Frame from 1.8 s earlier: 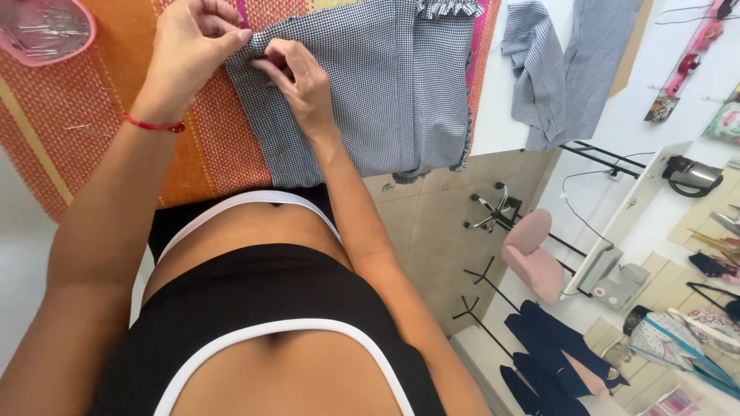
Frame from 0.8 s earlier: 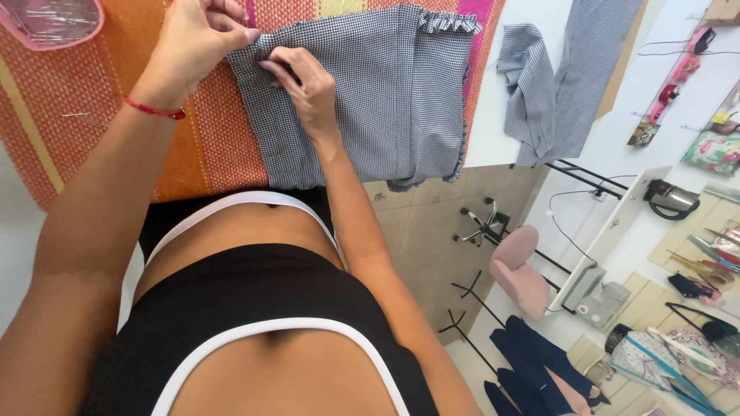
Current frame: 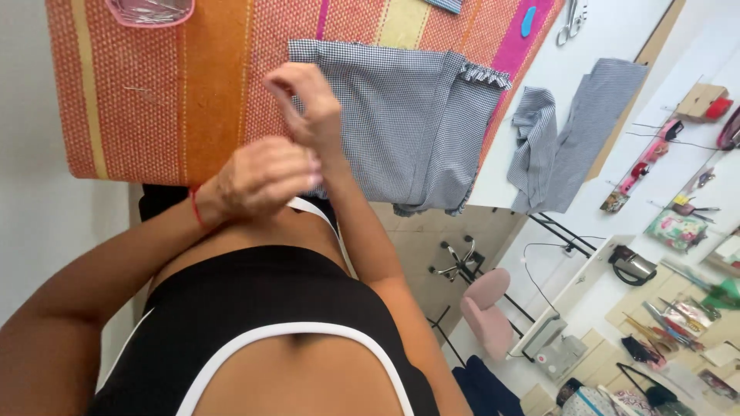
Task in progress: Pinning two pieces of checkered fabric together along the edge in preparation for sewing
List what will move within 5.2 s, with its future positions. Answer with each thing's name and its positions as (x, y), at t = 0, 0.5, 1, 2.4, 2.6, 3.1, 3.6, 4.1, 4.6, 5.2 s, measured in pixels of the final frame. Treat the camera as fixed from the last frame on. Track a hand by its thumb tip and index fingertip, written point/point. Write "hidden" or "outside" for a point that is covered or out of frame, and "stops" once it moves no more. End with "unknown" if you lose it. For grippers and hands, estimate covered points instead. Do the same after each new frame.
silver sewing pin: hidden hidden (333, 90) (357, 54) (358, 53) (358, 56) (367, 61) hidden hidden hidden
left hand: (299, 179)/(311, 168) (276, 200)/(282, 190) (337, 37)/(323, 37) (352, 39)/(347, 32) (351, 43)/(348, 36) (352, 40)/(347, 34) (356, 38)/(353, 27) (356, 42)/(353, 31) (366, 36)/(360, 23) (256, 101)/(252, 103)
right hand: (269, 90)/(269, 81) (183, 101)/(185, 98) (336, 108)/(337, 91) (359, 57)/(353, 67) (358, 57)/(354, 67) (356, 60)/(357, 66) (363, 64)/(374, 71) (357, 65)/(366, 63) (364, 62)/(382, 42) (329, 74)/(336, 57)

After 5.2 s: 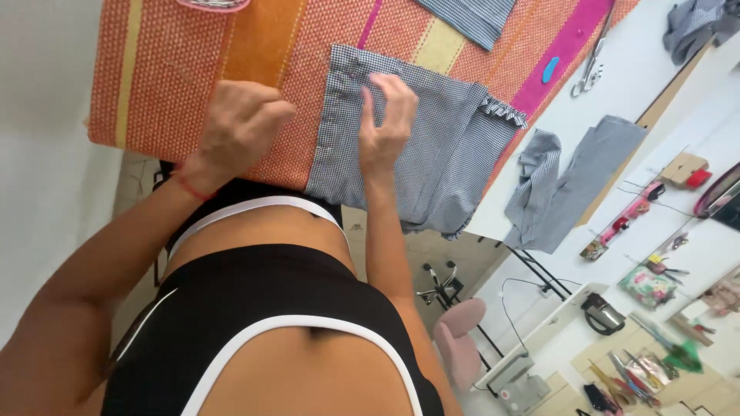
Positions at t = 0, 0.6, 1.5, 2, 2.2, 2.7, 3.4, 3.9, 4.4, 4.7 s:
checkered fabric with ruffled trim: (414, 144) (414, 144) (413, 137) (412, 134) (425, 138) (442, 146) (442, 150) (441, 151) (439, 150) (435, 149)
silver sewing pin: hidden hidden (401, 98) (433, 85) (438, 84) (436, 89) (435, 87) (435, 88) hidden hidden
left hand: (289, 107)/(286, 108) (185, 62)/(158, 63) unknown
right hand: (361, 93)/(371, 78) (253, 100)/(252, 77) (406, 110)/(407, 103) (432, 94)/(436, 89) (436, 89)/(438, 86) (430, 92)/(434, 98) (431, 89)/(438, 94) (436, 91)/(444, 113) (434, 92)/(440, 116) (439, 96)/(444, 116)

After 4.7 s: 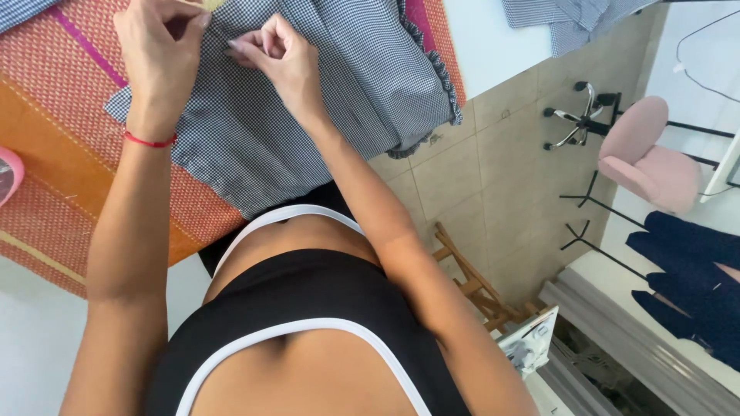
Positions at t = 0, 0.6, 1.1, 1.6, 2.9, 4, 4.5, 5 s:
silver sewing pin: hidden hidden hidden (102, 243) (149, 222) (307, 91) (304, 29) outside
left hand: (207, 13)/(204, 16) (227, 164)/(210, 148) (105, 234)/(77, 240) (99, 237)/(89, 251) (142, 222)/(141, 219) (304, 94)/(304, 93) outside outside
right hand: (236, 44)/(268, 54) (257, 58)/(246, 19) (201, 143)/(181, 140) (168, 191)/(150, 186) (165, 226)/(154, 215) (305, 102)/(298, 94) (313, 39)/(309, 38) (284, 5)/(280, 3)

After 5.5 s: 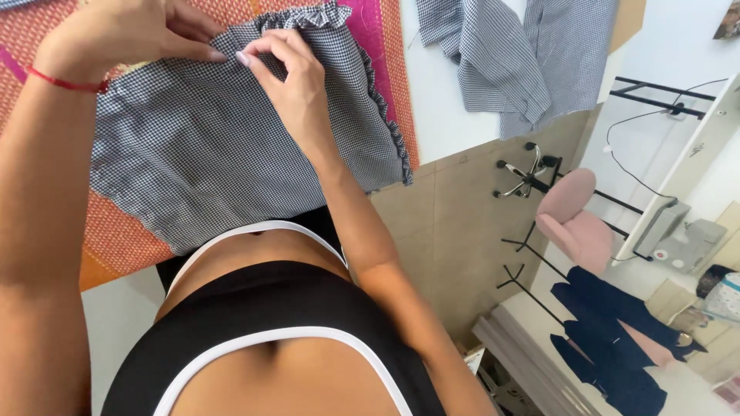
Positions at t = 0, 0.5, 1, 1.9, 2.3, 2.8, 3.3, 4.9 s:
checkered fabric with ruffled trim: (245, 133) (247, 135) (250, 129) (250, 133) (252, 132) (252, 133) (249, 136) (249, 151)
silver sewing pin: (239, 53) (255, 47) (235, 59) (243, 56) (244, 61) (243, 58) hidden hidden
left hand: (216, 60)/(221, 39) (232, 57)/(223, 47) (236, 39)/(219, 42) (235, 45)/(235, 44) (239, 40)/(235, 34) (241, 47)/(233, 37) (226, 33)/(220, 37) outside
right hand: (243, 57)/(247, 55) (255, 50)/(259, 55) (234, 69)/(235, 74) (242, 63)/(240, 66) (244, 70)/(241, 69) (247, 68)/(245, 68) (247, 68)/(245, 69) (64, 243)/(53, 233)

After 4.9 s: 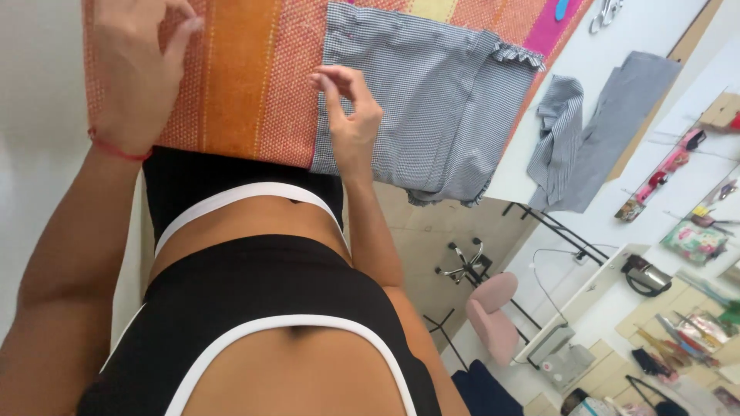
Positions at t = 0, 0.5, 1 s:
silver sewing pin: hidden (402, 87) (492, 44)
left hand: (198, 19)/(190, 27) (396, 85)/(409, 66) (463, 34)/(449, 23)
right hand: (321, 81)/(319, 69) (401, 97)/(406, 89) (490, 51)/(493, 47)

